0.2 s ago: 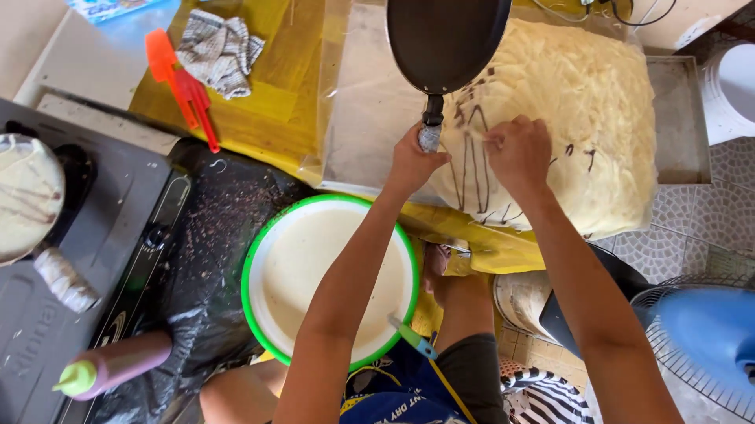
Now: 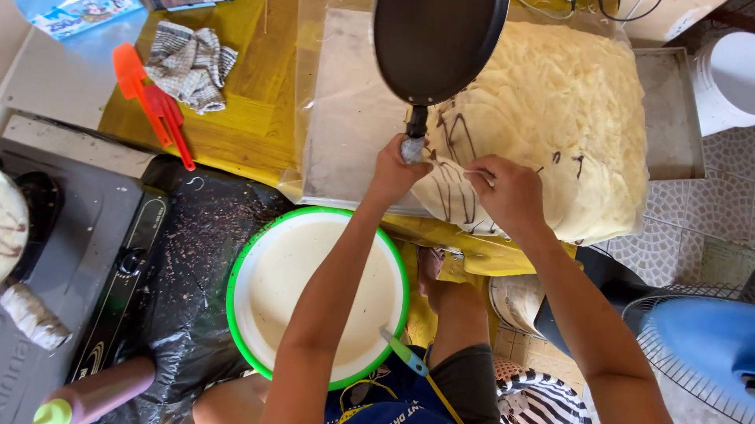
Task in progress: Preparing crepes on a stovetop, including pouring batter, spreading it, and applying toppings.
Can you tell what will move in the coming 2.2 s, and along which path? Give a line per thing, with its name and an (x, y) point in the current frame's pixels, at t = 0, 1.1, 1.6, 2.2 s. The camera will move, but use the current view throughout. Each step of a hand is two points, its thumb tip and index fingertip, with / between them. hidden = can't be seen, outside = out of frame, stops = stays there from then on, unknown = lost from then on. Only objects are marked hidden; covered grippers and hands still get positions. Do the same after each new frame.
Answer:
black frying pan with wrapped handle: (438, 47) outside outside (301, 348)
purple squeeze bottle with green cap: (100, 392) (100, 392) (116, 393) (350, 324)
left hand: (433, 169)/(423, 143) outside outside outside
right hand: (468, 176)/(468, 169) (294, 323)/(283, 295) outside/(91, 369) (332, 371)/(334, 321)

